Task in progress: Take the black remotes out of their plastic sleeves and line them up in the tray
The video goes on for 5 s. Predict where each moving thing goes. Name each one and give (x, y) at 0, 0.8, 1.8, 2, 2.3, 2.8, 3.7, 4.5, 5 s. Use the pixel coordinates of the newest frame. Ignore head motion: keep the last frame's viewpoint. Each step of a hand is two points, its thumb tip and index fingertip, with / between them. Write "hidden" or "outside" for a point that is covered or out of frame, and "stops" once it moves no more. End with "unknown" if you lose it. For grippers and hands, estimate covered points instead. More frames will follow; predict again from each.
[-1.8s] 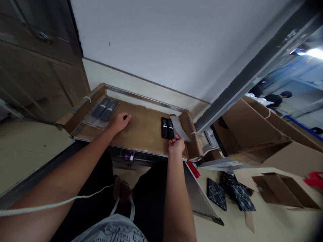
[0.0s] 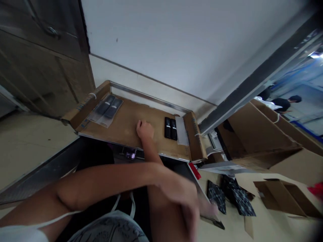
black remote: (113, 109) (113, 108) (128, 116) (132, 120) (131, 119) (133, 118) (141, 118) (148, 120) (147, 118)
translucent plastic sleeve: (111, 112) (112, 111) (128, 116) (131, 119) (130, 118) (131, 118) (137, 115) (146, 112) (133, 87)
left hand: (205, 175)/(178, 189) (114, 119)/(111, 114) (117, 112)/(117, 106) (116, 111)/(118, 108) (116, 116)/(119, 113) (119, 113)/(121, 112) (133, 101)/(130, 107) (153, 95)/(145, 98) (134, 47)/(120, 57)
right hand: (139, 122)/(141, 125) (142, 121)/(142, 125) (138, 125)/(140, 124) (143, 125)/(145, 121) (139, 126)/(142, 123) (134, 126)/(140, 120) (145, 124)/(148, 118) (147, 124)/(148, 120) (146, 123)/(150, 118)

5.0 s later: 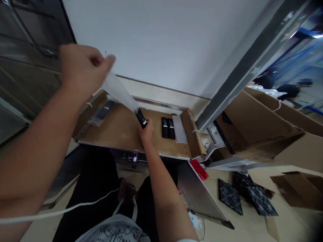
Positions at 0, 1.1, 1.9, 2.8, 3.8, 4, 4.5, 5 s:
black remote: (143, 120) (157, 124) stops
translucent plastic sleeve: (120, 91) (135, 131) (135, 133) (136, 133) (136, 136) (135, 136) (169, 126) (178, 127)
left hand: (113, 56)/(104, 67) (118, 118)/(115, 126) (118, 119)/(116, 125) (119, 118)/(117, 125) (122, 122)/(120, 124) stops
right hand: (142, 125)/(146, 120) (155, 126)/(155, 124) (155, 127)/(154, 126) (155, 137)/(151, 137) (153, 138)/(154, 136) (154, 139)/(154, 136) (184, 136)/(186, 135) (185, 135)/(185, 133)

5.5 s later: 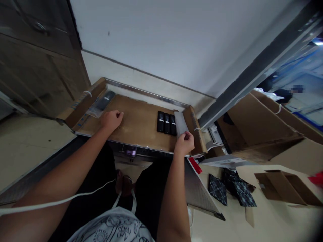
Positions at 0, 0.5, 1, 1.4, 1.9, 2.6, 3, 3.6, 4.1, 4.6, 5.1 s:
black remote: (105, 101) (105, 101) (105, 101) (105, 101) (105, 101) (105, 101) (105, 101) (105, 101) (107, 100) (118, 104) (119, 105)
translucent plastic sleeve: (102, 104) (102, 104) (102, 104) (102, 104) (102, 104) (102, 104) (102, 104) (102, 104) (105, 102) (119, 108) (120, 108)
left hand: (123, 113)/(120, 117) (123, 113)/(120, 117) (122, 114)/(120, 117) (122, 114)/(120, 117) (122, 114)/(120, 117) (122, 114)/(120, 117) (122, 114)/(120, 117) (122, 115)/(121, 116) (115, 113)/(107, 106) (121, 112)/(119, 114) (120, 109)/(118, 119)
right hand: (185, 135)/(185, 132) (184, 136)/(186, 132) (182, 137)/(186, 132) (177, 137)/(180, 134) (141, 127)/(140, 128) (144, 126)/(142, 127) (145, 125)/(142, 127) (145, 125)/(143, 127) (146, 125)/(143, 127) (146, 125)/(143, 126) (126, 116)/(132, 114)

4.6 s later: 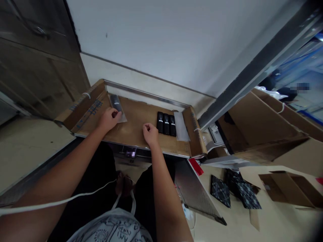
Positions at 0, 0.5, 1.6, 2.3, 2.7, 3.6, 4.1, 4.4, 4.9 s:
black remote: (117, 106) (118, 106) (130, 121) (135, 118) (141, 118) (147, 118) (145, 120) (143, 121) (142, 123)
translucent plastic sleeve: (118, 109) (119, 109) (132, 124) (135, 118) (141, 120) (145, 120) (146, 114) (144, 114) (137, 94)
left hand: (120, 113)/(118, 115) (119, 110)/(117, 120) (120, 113)/(123, 110) (126, 105)/(126, 102) (137, 101)/(136, 105) (147, 101)/(147, 101) (152, 99)/(149, 98) (154, 98)/(147, 99) (148, 59)/(135, 68)
right hand: (145, 126)/(142, 127) (125, 117)/(131, 115) (144, 128)/(144, 128) (135, 130)/(141, 125) (136, 128)/(140, 128) (138, 128)/(141, 125) (141, 129)/(143, 126) (140, 130)/(143, 127) (139, 129)/(143, 124)

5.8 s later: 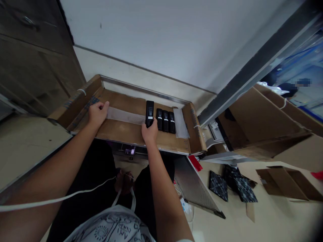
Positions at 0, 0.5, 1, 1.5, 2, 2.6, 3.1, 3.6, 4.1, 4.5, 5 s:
translucent plastic sleeve: (126, 117) (125, 117) (125, 117) (125, 117) (117, 107) (120, 109) (120, 110) (121, 111) (121, 111) (121, 118) (119, 118)
left hand: (108, 103)/(105, 110) (108, 104)/(106, 111) (109, 104)/(106, 111) (108, 103)/(106, 110) (93, 99)/(96, 107) (97, 100)/(99, 107) (98, 100)/(100, 107) (98, 100)/(100, 107) (98, 101)/(100, 108) (101, 110)/(99, 112) (100, 111)/(99, 112)
right hand: (145, 124)/(151, 117) (145, 125)/(150, 118) (144, 125)/(149, 118) (144, 125)/(149, 118) (144, 125)/(150, 115) (147, 119)/(146, 112) (150, 123)/(147, 119) (148, 124)/(147, 121) (143, 122)/(141, 116) (103, 124)/(110, 115) (132, 121)/(136, 115)

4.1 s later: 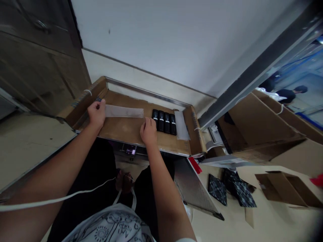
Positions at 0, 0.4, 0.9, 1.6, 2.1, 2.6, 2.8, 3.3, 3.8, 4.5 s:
translucent plastic sleeve: (124, 112) (125, 119) (122, 119) (123, 120) (123, 120) (123, 120) (123, 120) (123, 120) (122, 120) (134, 126)
left hand: (103, 102)/(104, 108) (105, 111)/(103, 112) (105, 112)/(103, 112) (105, 112)/(103, 113) (105, 112)/(104, 113) (105, 112)/(104, 113) (105, 112)/(104, 113) (106, 112)/(104, 113) (104, 110)/(103, 110) (133, 99)/(132, 95)
right hand: (146, 123)/(144, 118) (107, 124)/(114, 115) (135, 122)/(139, 116) (143, 123)/(142, 124) (144, 127)/(143, 124) (144, 127)/(143, 124) (144, 127)/(143, 123) (144, 126)/(144, 122) (145, 120)/(144, 121) (147, 144)/(143, 150)

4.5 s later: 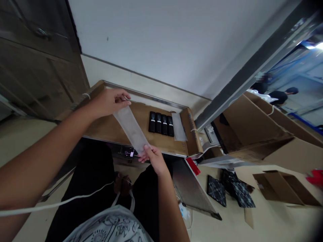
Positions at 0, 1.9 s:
translucent plastic sleeve: (131, 128) (125, 118)
left hand: (130, 102)/(129, 98) (141, 129)/(143, 126)
right hand: (144, 145)/(141, 151) (141, 128)/(142, 131)

